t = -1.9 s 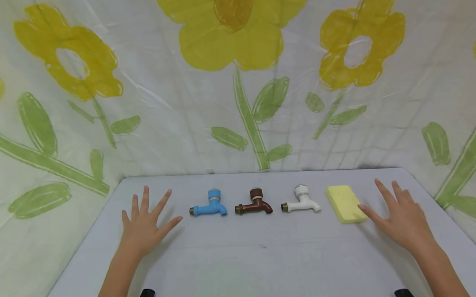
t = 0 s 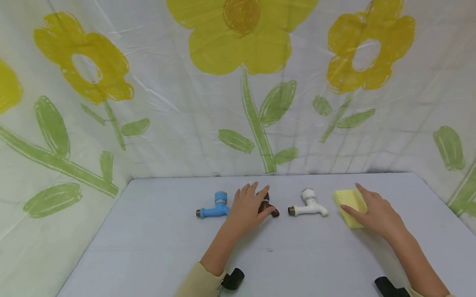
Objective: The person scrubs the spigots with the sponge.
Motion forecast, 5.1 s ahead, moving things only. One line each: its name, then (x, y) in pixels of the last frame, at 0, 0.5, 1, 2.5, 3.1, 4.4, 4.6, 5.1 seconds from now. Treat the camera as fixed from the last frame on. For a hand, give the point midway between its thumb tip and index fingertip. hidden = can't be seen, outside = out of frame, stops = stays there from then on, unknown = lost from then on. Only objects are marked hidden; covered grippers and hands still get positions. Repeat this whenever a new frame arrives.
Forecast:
white plastic spigot: (310, 207) (310, 207) (310, 207) (311, 207) (315, 207) (318, 189) (314, 187) (310, 189)
yellow sponge: (351, 208) (351, 208) (351, 208) (348, 208) (342, 208) (343, 186) (337, 181) (330, 180)
left hand: (269, 198) (286, 203) (294, 207) (299, 208) (302, 207) (300, 194) (297, 192) (296, 192)
right hand: (348, 195) (348, 197) (344, 198) (344, 200) (335, 201) (336, 178) (331, 176) (325, 178)

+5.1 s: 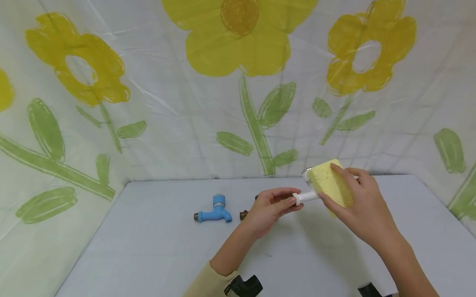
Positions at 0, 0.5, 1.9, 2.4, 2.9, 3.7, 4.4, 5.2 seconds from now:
white plastic spigot: (309, 192) (307, 193) (299, 175) (299, 175) (298, 180) (288, 188) (281, 190) (282, 183)
yellow sponge: (330, 185) (328, 185) (312, 198) (313, 196) (320, 193) (310, 201) (305, 206) (301, 213)
left hand: (295, 196) (293, 196) (286, 190) (286, 191) (289, 193) (279, 186) (273, 181) (268, 175)
right hand: (325, 182) (323, 184) (305, 197) (305, 197) (312, 191) (302, 196) (297, 201) (291, 208)

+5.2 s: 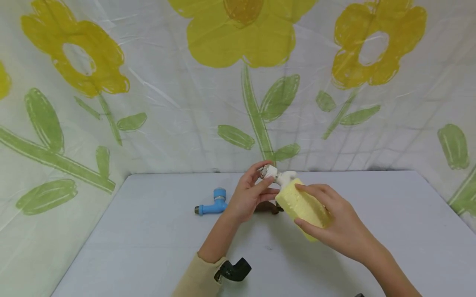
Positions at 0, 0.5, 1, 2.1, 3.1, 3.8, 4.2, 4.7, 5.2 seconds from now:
white plastic spigot: (283, 178) (280, 177) (276, 178) (284, 188) (283, 195) (286, 194) (288, 193) (289, 193) (290, 209)
yellow sponge: (303, 208) (305, 205) (309, 198) (327, 188) (323, 188) (317, 190) (320, 189) (314, 192) (307, 194)
left hand: (270, 170) (267, 169) (265, 170) (270, 182) (272, 182) (276, 176) (277, 176) (280, 176) (286, 178)
right hand: (293, 203) (295, 204) (301, 200) (319, 186) (315, 189) (308, 191) (310, 189) (303, 192) (301, 191)

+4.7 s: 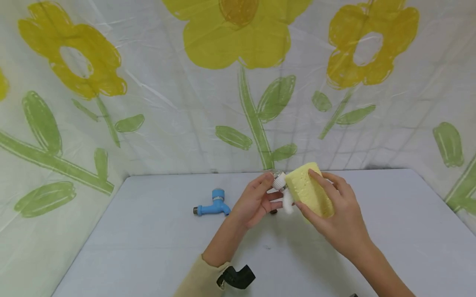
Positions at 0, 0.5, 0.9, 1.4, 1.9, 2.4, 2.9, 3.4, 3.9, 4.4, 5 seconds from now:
white plastic spigot: (286, 193) (287, 209) (286, 212) (285, 208) (278, 177) (278, 177) (278, 177) (276, 177) (276, 178) (275, 180) (282, 187)
yellow sponge: (310, 191) (303, 193) (301, 195) (300, 195) (298, 200) (298, 201) (300, 202) (302, 197) (303, 197) (304, 197) (312, 189)
left hand: (277, 175) (282, 178) (281, 178) (278, 178) (266, 168) (267, 167) (270, 168) (268, 168) (268, 170) (262, 169) (271, 172)
right hand: (300, 191) (298, 191) (294, 193) (291, 193) (291, 201) (292, 203) (293, 200) (294, 196) (294, 196) (295, 195) (307, 185)

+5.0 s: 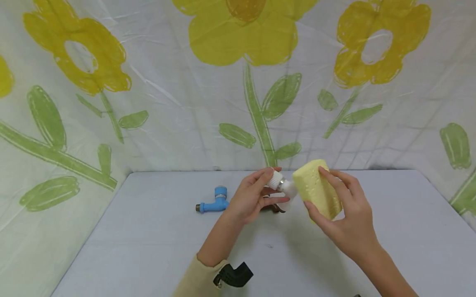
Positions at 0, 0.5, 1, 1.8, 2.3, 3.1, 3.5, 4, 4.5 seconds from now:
white plastic spigot: (286, 186) (293, 188) (290, 183) (289, 181) (286, 179) (286, 180) (282, 175) (284, 176) (269, 167)
yellow sponge: (317, 189) (316, 189) (312, 193) (310, 194) (308, 195) (308, 195) (305, 199) (306, 199) (302, 208)
left hand: (275, 171) (278, 174) (274, 172) (272, 170) (273, 171) (273, 171) (266, 168) (268, 168) (252, 160)
right hand: (312, 185) (315, 185) (311, 187) (308, 189) (306, 190) (305, 190) (302, 194) (303, 193) (297, 203)

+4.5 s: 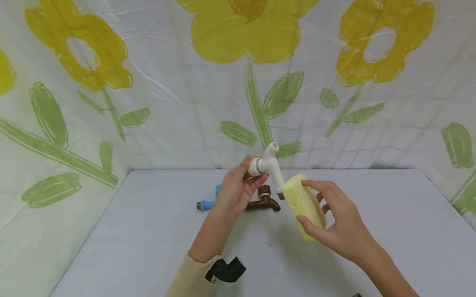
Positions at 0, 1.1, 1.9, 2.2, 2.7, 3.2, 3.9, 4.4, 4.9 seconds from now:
white plastic spigot: (270, 165) (268, 162) (285, 162) (280, 160) (280, 161) (280, 172) (287, 174) stops
yellow sponge: (303, 206) (301, 199) (320, 188) (318, 189) (316, 189) (302, 198) (309, 193) (307, 192) (312, 189)
left hand: (254, 159) (250, 160) (271, 168) (267, 167) (267, 168) (265, 167) (273, 163) (272, 167) (275, 167)
right hand: (299, 202) (300, 197) (322, 185) (317, 184) (317, 186) (293, 196) (303, 192) (298, 195) (304, 192)

